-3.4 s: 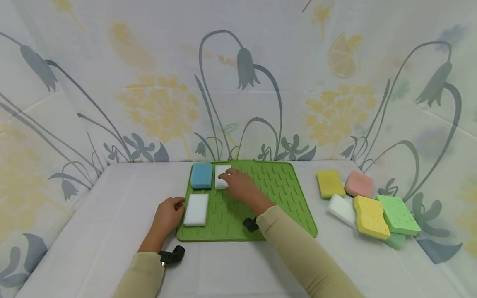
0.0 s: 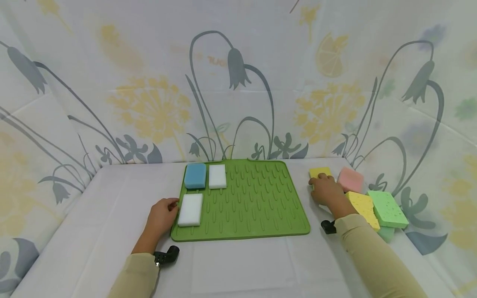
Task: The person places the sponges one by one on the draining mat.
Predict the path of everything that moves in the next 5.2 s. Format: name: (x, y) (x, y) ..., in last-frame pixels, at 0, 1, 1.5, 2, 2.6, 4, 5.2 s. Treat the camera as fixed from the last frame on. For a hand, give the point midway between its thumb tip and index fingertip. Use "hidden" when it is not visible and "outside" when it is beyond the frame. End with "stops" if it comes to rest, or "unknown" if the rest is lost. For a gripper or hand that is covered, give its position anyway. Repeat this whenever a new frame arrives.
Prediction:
yellow rectangular sponge: (322, 179) (309, 174) (303, 176) (290, 176) (272, 181) (236, 193) (220, 202)
right hand: (312, 186) (300, 181) (294, 181) (285, 185) (269, 192) (232, 205) (211, 213)

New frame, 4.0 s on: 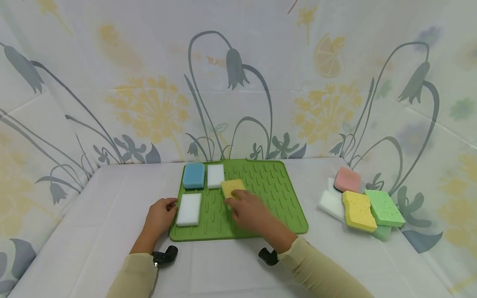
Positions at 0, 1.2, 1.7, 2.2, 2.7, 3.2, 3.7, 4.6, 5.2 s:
yellow rectangular sponge: (235, 193) (218, 201) (215, 202) stops
right hand: (230, 204) (210, 212) (206, 214) (207, 214) (207, 214) (223, 206) (248, 194) (296, 181) (320, 179)

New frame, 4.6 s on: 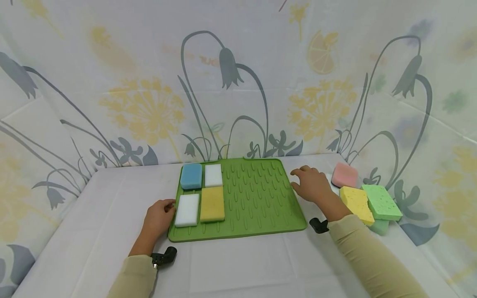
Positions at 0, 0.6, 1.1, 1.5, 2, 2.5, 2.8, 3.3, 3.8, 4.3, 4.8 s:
pink sponge: (344, 175) (344, 175) (344, 173) (344, 172) (343, 171) (339, 170) (333, 170) (321, 169) (310, 168) (297, 167) (283, 167)
right hand: (293, 178) (317, 175) (328, 175) (332, 177) (333, 174) (329, 172) (324, 172) (312, 173) (303, 173) (291, 172) (276, 173)

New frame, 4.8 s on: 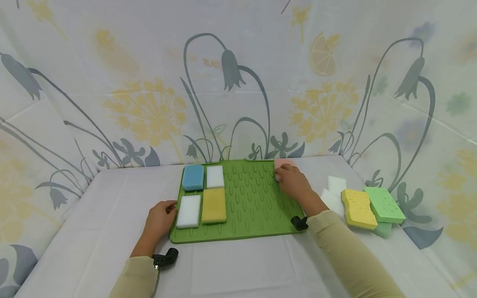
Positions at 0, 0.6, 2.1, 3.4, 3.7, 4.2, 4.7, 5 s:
pink sponge: (285, 169) (271, 168) (241, 168) (234, 172) stops
right hand: (278, 174) (265, 174) (236, 174) (229, 178) (229, 178) (229, 178) (233, 179) (239, 179)

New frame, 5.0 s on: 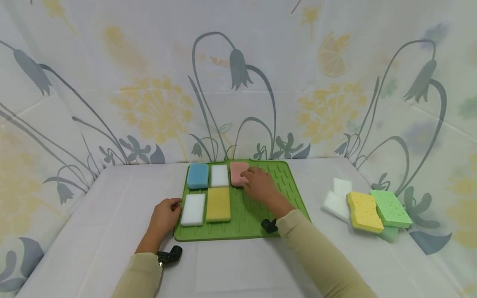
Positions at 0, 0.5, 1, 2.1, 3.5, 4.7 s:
white rectangular sponge: (337, 206) (337, 206) (337, 206) hidden (330, 198) (300, 194)
right hand: (244, 179) (257, 180) (274, 183) (312, 193) (322, 197) (294, 186)

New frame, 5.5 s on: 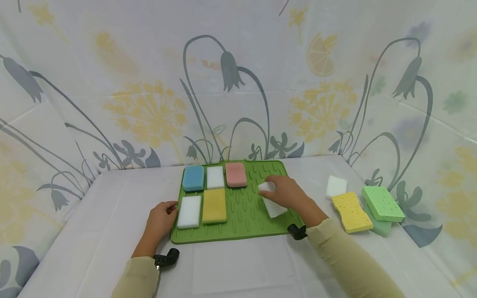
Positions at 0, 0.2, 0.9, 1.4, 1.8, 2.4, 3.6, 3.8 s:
white rectangular sponge: (273, 200) (267, 201) (255, 203) (247, 204) (244, 205) stops
right hand: (264, 186) (260, 187) (246, 189) (239, 190) (233, 190) (232, 191) (237, 190) (245, 192)

